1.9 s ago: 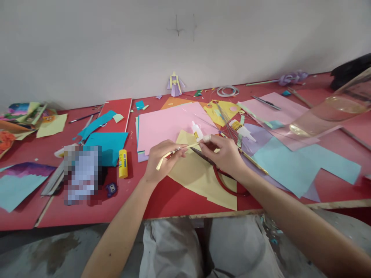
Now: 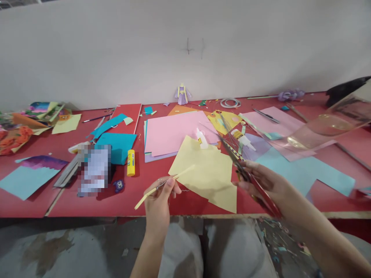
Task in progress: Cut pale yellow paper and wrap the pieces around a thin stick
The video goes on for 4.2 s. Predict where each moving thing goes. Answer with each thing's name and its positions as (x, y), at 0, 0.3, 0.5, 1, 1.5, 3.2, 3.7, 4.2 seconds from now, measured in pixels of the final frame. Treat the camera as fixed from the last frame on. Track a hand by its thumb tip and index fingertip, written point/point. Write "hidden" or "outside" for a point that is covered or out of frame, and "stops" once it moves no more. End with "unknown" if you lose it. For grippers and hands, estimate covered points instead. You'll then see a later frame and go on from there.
large scissors with red and yellow handles: (248, 175) (251, 205) (245, 215) (243, 221) (244, 219) (221, 175) stops
thin stick with pale yellow paper strip: (165, 184) (168, 189) (170, 194) (177, 200) (179, 200) (198, 184) (197, 176) (195, 166)
left hand: (170, 178)/(174, 187) (175, 182)/(180, 187) (178, 186)/(185, 188) (190, 193)/(197, 193) (194, 194)/(202, 195) (208, 183)/(213, 193) unknown
right hand: (237, 181)/(235, 167) (245, 234)/(229, 188) (238, 254)/(223, 202) (254, 265)/(222, 217) (240, 240)/(231, 225) unknown

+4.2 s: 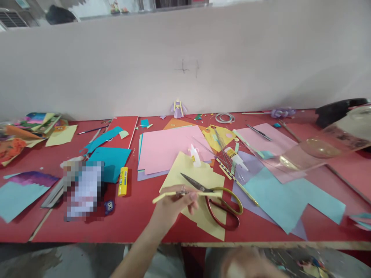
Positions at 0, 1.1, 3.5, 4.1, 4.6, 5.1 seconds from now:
large scissors with red and yellow handles: (213, 197) (213, 197) (213, 197) (213, 197) (223, 183) (230, 178)
thin stick with pale yellow paper strip: (184, 193) (185, 169) (177, 167) (173, 168) (181, 174) (177, 167)
left hand: (197, 192)/(199, 201) (200, 172)/(198, 173) (193, 169)/(190, 173) (182, 169)/(181, 173) (191, 178)/(188, 181) (190, 168)/(189, 172)
right hand: (228, 243)/(217, 235) (199, 164)/(195, 166) unknown

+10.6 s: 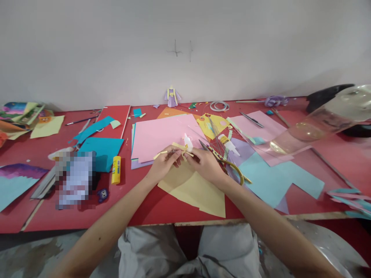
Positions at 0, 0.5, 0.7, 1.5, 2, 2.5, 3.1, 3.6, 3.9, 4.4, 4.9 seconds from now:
thin stick with pale yellow paper strip: (174, 151) (175, 154) (175, 154) (179, 158) (181, 160) (180, 159) (180, 157) (181, 159) stops
left hand: (182, 151)/(183, 154) (185, 155)/(188, 157) (185, 156)/(190, 156) (190, 162)/(195, 157) (189, 163)/(196, 156) (189, 161)/(197, 157) (189, 159)/(194, 153) (188, 160)/(194, 157) stops
right hand: (186, 155)/(191, 162) (194, 144)/(191, 154) (188, 150)/(189, 155) (190, 153)/(193, 158) (191, 153)/(194, 158) (191, 152)/(193, 156) (193, 151)/(193, 153) (190, 154)/(195, 159) (191, 153)/(194, 157) (191, 154)/(192, 156) (190, 154)/(193, 160)

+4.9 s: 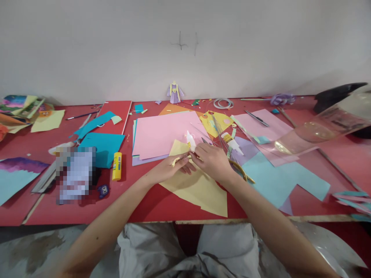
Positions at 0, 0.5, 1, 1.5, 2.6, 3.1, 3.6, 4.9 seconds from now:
left hand: (191, 157)/(197, 156) (193, 160)/(197, 157) (193, 160)/(197, 155) (193, 160)/(197, 156) (188, 154)/(193, 155) (187, 152)/(191, 153) stops

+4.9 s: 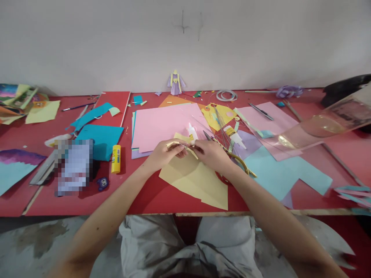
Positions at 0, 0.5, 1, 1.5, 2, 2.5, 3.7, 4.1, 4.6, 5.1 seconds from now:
left hand: (186, 146)/(190, 146) (186, 148)/(191, 148) (186, 148)/(190, 149) (187, 149)/(191, 150) (189, 151)/(191, 152) (189, 152)/(192, 152) (189, 153)/(193, 152) (189, 150)/(192, 154) (186, 144)/(188, 149) (187, 143)/(187, 152)
right hand: (193, 148)/(194, 153) (194, 149)/(193, 153) (193, 148)/(191, 149) (194, 148)/(192, 150) (194, 151)/(197, 155) (195, 152)/(195, 156) (198, 154)/(194, 155) (194, 151)/(197, 157) (188, 152)/(198, 157) (189, 146)/(199, 154)

